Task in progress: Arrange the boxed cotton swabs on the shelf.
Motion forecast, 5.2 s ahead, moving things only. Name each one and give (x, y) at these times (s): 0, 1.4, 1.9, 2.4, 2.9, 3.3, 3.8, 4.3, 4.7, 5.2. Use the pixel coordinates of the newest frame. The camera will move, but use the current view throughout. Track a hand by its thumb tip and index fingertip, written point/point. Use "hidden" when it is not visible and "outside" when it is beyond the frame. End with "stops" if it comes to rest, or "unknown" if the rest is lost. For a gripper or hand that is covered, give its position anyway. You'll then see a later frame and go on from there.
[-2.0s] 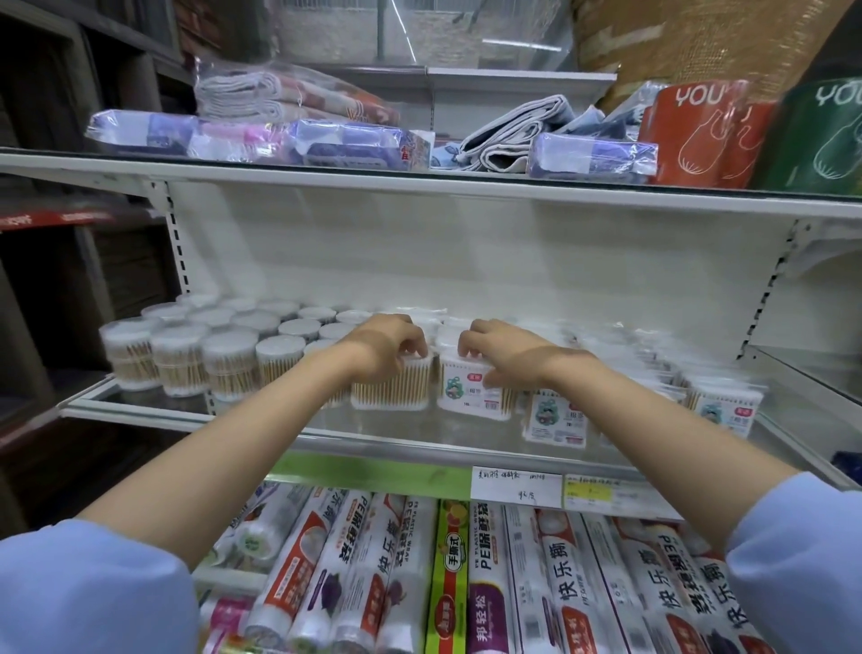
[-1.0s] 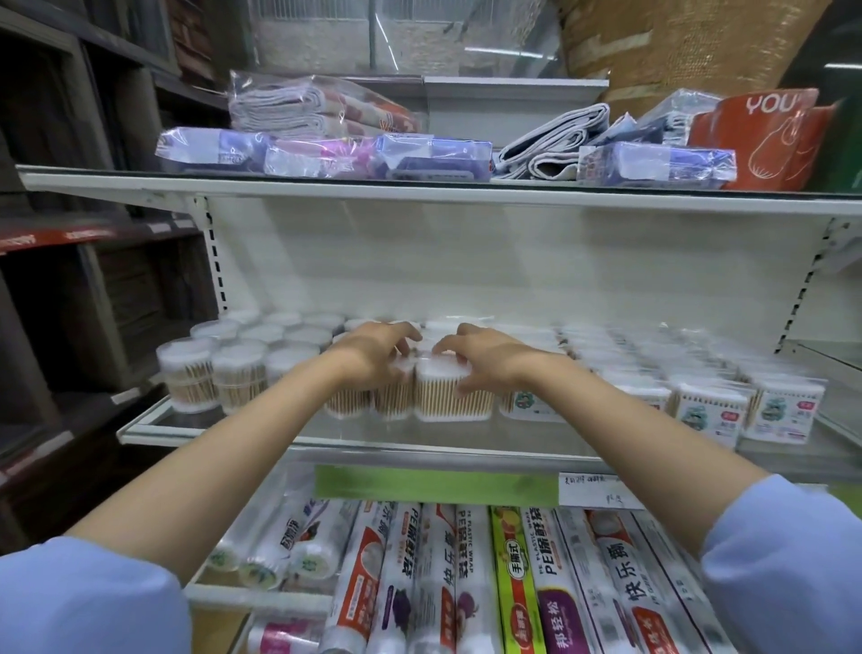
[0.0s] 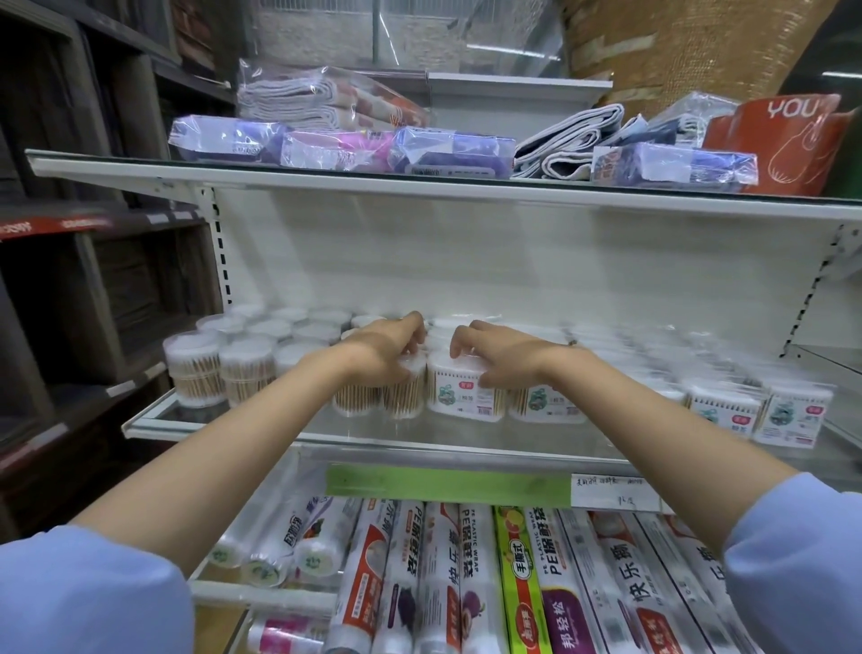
rectangular cotton swab box: (466, 387) (449, 384) stops
small round cotton swab tub: (404, 384) (391, 384) (394, 384) (394, 384) (382, 384) stops
small round cotton swab tub: (356, 390) (349, 382) (347, 383) (350, 383) (349, 382) (347, 380) (344, 379) (343, 380) (337, 387) (337, 387)
large round cotton swab tub: (296, 360) (296, 360) (296, 360) (296, 360) (299, 380) stops
left hand: (417, 369)/(420, 344) (369, 357)/(368, 352) (367, 355)/(368, 352) (365, 354)/(369, 353) (323, 354)/(318, 347) (323, 355)/(316, 347) (323, 356)/(316, 349) (322, 349)/(319, 351) (258, 344)/(261, 339) (253, 354)/(256, 340)
right hand: (484, 378)/(452, 355) (393, 363)/(390, 348) (407, 361)/(402, 358) (403, 355)/(397, 355) (345, 360)/(358, 354) (350, 360)/(349, 347) (346, 360)/(349, 350) (343, 365)/(352, 356) (280, 351)/(304, 337) (282, 360)/(292, 345)

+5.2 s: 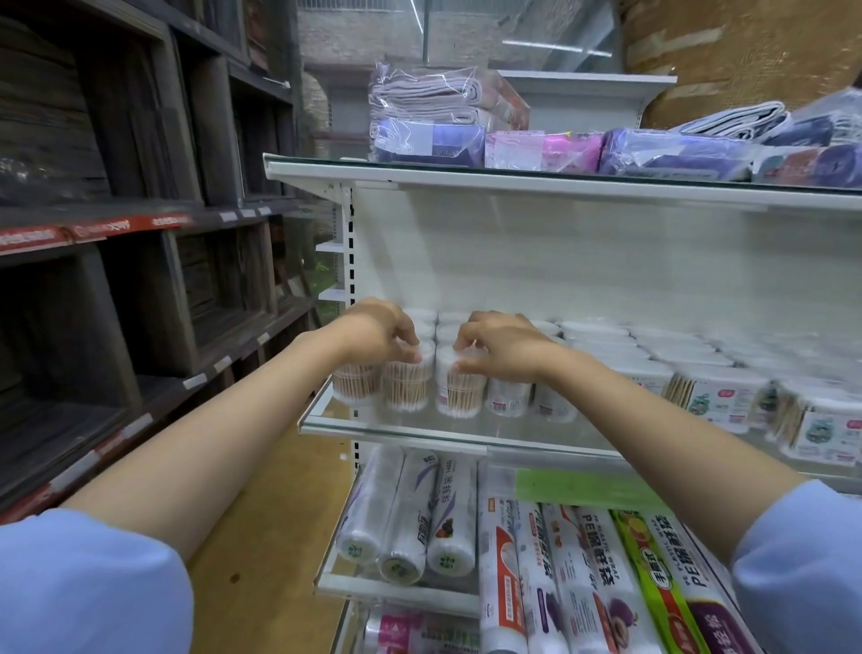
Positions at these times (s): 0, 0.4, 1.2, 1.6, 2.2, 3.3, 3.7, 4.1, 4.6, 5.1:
left hand: (422, 355)/(415, 341) (422, 355)/(414, 341) (413, 349)/(415, 338) (368, 348)/(369, 338) (359, 347)/(367, 340) (330, 340)/(359, 333) (289, 332)/(317, 324) (300, 350)/(337, 321) (295, 348)/(341, 323) (301, 349)/(350, 322)
right hand: (452, 362)/(452, 347) (477, 359)/(453, 344) (470, 362)/(471, 358) (391, 359)/(403, 339) (403, 355)/(403, 339) (394, 337)/(387, 327) (341, 348)/(349, 336) (340, 345)/(353, 344) (353, 347)/(350, 334) (334, 347)/(348, 339)

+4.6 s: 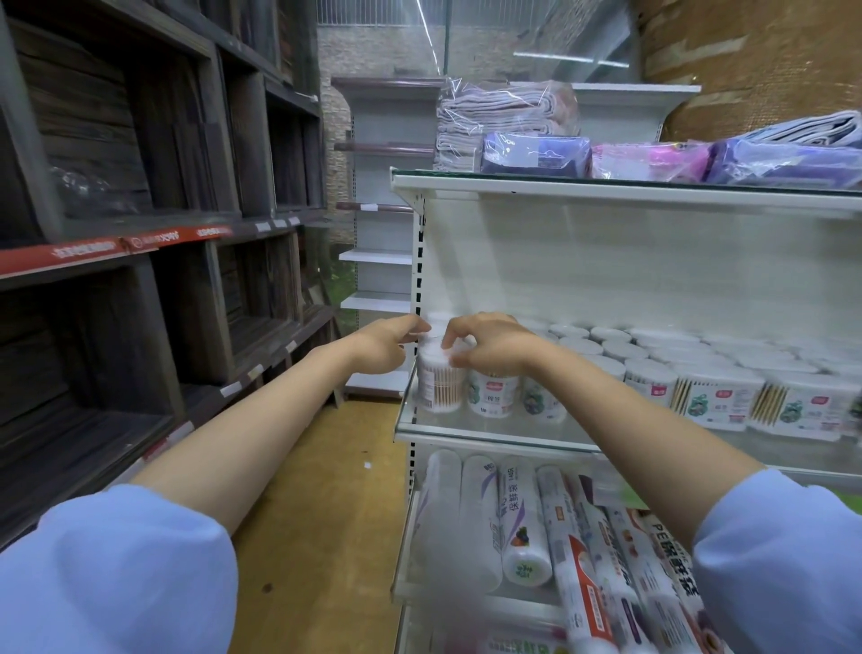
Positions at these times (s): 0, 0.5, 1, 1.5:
left hand: (382, 355)/(422, 331) (389, 356)/(433, 330) (388, 354)/(433, 330) (403, 362)/(434, 335)
right hand: (446, 354)/(438, 341) (428, 354)/(436, 347) (437, 355)/(440, 351) (443, 356)/(446, 351)

